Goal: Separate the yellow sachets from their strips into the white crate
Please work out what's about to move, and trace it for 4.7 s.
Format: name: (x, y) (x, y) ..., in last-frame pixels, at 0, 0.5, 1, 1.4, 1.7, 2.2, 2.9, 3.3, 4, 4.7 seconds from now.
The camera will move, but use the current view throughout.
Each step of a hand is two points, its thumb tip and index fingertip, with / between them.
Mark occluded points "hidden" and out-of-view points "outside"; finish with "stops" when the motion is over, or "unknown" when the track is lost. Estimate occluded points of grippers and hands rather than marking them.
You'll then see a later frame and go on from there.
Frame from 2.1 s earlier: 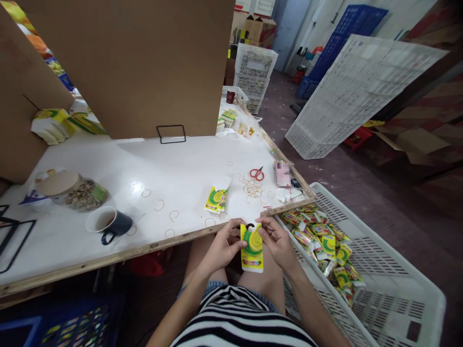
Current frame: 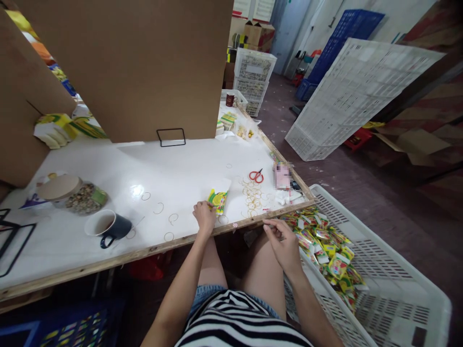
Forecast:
yellow and green packet: (218, 198) (218, 199) (246, 219) (242, 229) (242, 231) (244, 242) (247, 244) (246, 255) (245, 251) (247, 250)
left hand: (213, 208)/(210, 204) (213, 208)/(206, 203) (238, 228)/(232, 232) (243, 236)/(236, 240) (244, 239)/(237, 243) (247, 240)/(255, 237) (248, 246)/(242, 220) (248, 251)/(242, 239) (247, 249)/(244, 226) (246, 245)/(248, 227)
right hand: (266, 226)/(263, 222) (258, 230)/(254, 227) (246, 228)/(244, 213) (246, 231)/(246, 216) (245, 232)/(248, 215) (248, 233)/(252, 226) unknown

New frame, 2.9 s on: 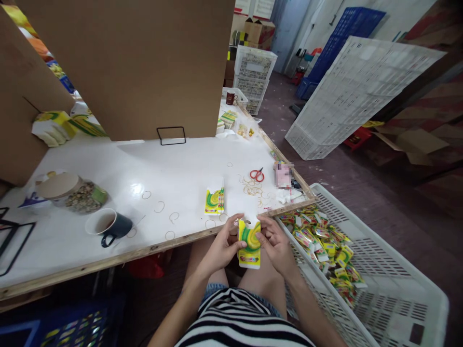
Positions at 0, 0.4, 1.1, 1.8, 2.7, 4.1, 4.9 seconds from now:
yellow and green packet: (250, 243) (249, 254) (248, 249) (249, 248) (294, 223) hidden hidden
yellow and green packet: (215, 200) (215, 200) (215, 200) (215, 200) (215, 200) (246, 240) (251, 235)
left hand: (251, 245)/(244, 219) (250, 249)/(245, 237) (250, 247)/(246, 224) (248, 244)/(250, 225) (232, 215)/(228, 205) (247, 236)/(249, 229) (248, 236)/(240, 223)

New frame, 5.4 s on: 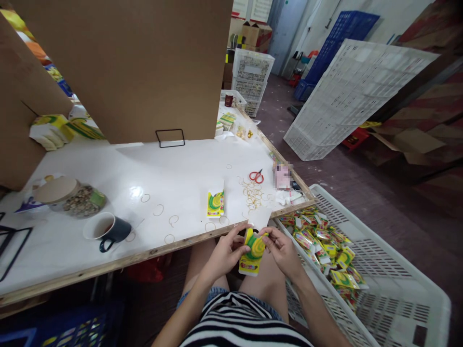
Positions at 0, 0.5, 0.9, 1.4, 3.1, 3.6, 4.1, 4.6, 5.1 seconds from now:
yellow and green packet: (216, 202) (216, 202) (216, 202) (216, 202) (214, 200) (218, 201) (218, 201) (243, 226) (242, 250)
left hand: (252, 249)/(250, 228) (252, 249)/(243, 222) (247, 245)/(243, 228) (244, 244)/(244, 227) (217, 207)/(211, 202) (214, 209)/(208, 204) (215, 212)/(214, 210) (239, 234)/(233, 234) (244, 246)/(252, 242)
right hand: (262, 237)/(259, 236) (260, 234)/(258, 235) (262, 234)/(254, 231) (251, 235)/(251, 225) (292, 224)/(293, 220) (259, 227)/(258, 225) (249, 228)/(247, 220) (244, 229)/(246, 214) (243, 233)/(246, 229)

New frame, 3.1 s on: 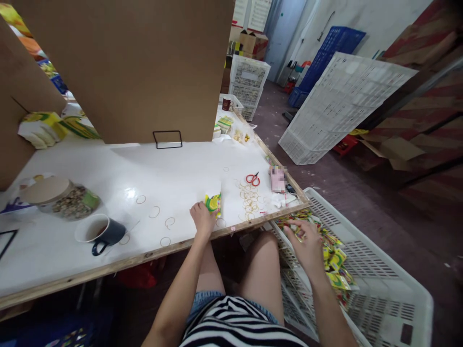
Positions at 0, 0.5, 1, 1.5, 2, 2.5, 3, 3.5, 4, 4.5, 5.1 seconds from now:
yellow and green packet: (213, 202) (216, 203) (217, 203) (243, 227) (242, 251) (243, 239) (244, 251) (245, 257) (245, 249) (245, 250) (252, 250)
left hand: (215, 209)/(209, 205) (212, 211)/(206, 206) (214, 214)/(212, 212) (238, 236)/(232, 236) (244, 247)/(251, 244) (240, 236)/(231, 224) (242, 248)/(240, 226) (246, 253)/(240, 238) (243, 248)/(243, 230) (245, 246)/(243, 227) (249, 242)/(248, 225)
right hand: (289, 226)/(290, 222) (257, 229)/(256, 227) (247, 230)/(245, 222) (243, 231)/(245, 216) (242, 235)/(245, 231) (249, 233)/(249, 230) (252, 239)/(250, 228) (250, 241)/(250, 242) (258, 233)/(250, 231) (245, 238)/(244, 227) (264, 232)/(260, 229)

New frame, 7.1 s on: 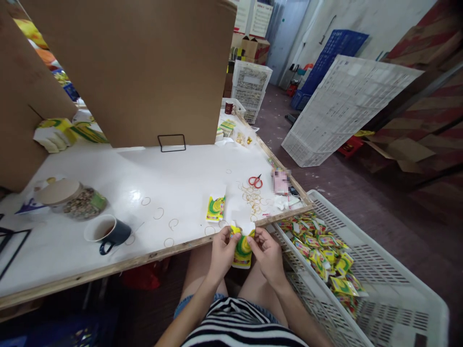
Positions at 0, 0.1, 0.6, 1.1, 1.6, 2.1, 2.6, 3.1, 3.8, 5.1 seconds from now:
yellow and green packet: (242, 244) (242, 245) (248, 238) (251, 251) (252, 251) (251, 252) (255, 255) (270, 247) hidden hidden
yellow and green packet: (216, 207) (216, 207) (216, 207) (216, 207) (216, 207) (216, 207) (216, 207) (216, 207) (221, 204) (254, 251)
left hand: (242, 233)/(240, 234) (241, 232)/(240, 235) (246, 245)/(238, 222) (247, 254)/(251, 232) (250, 252)/(249, 230) (250, 251)/(247, 230) (257, 255)/(254, 233) (255, 228)/(258, 227) (215, 211)/(211, 208) (253, 253)/(255, 246)
right hand: (247, 237)/(248, 233) (247, 238)/(248, 235) (256, 237)/(259, 223) (260, 239)/(253, 236) (267, 235)/(256, 234) (252, 239)/(253, 230) (261, 237)/(259, 235) (281, 233)/(279, 233) (273, 227)/(270, 225) (250, 238)/(255, 231)

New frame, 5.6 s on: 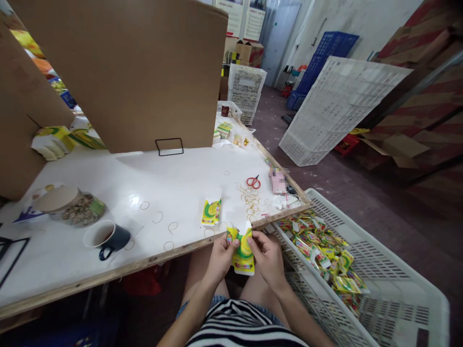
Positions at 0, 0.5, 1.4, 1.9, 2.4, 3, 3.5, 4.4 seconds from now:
yellow and green packet: (243, 250) (246, 252) (247, 251) (246, 253) (251, 255) (295, 225) hidden hidden
stack of flat yellow packets: (211, 212) (211, 212) (211, 212) (211, 212) (211, 212) (211, 212) (217, 208) (230, 231)
left hand: (243, 240)/(243, 238) (242, 247)/(237, 225) (245, 249)/(245, 232) (245, 247)/(244, 231) (249, 248)/(246, 232) (224, 218)/(224, 212) (214, 218)/(208, 211) (224, 228)/(223, 229)

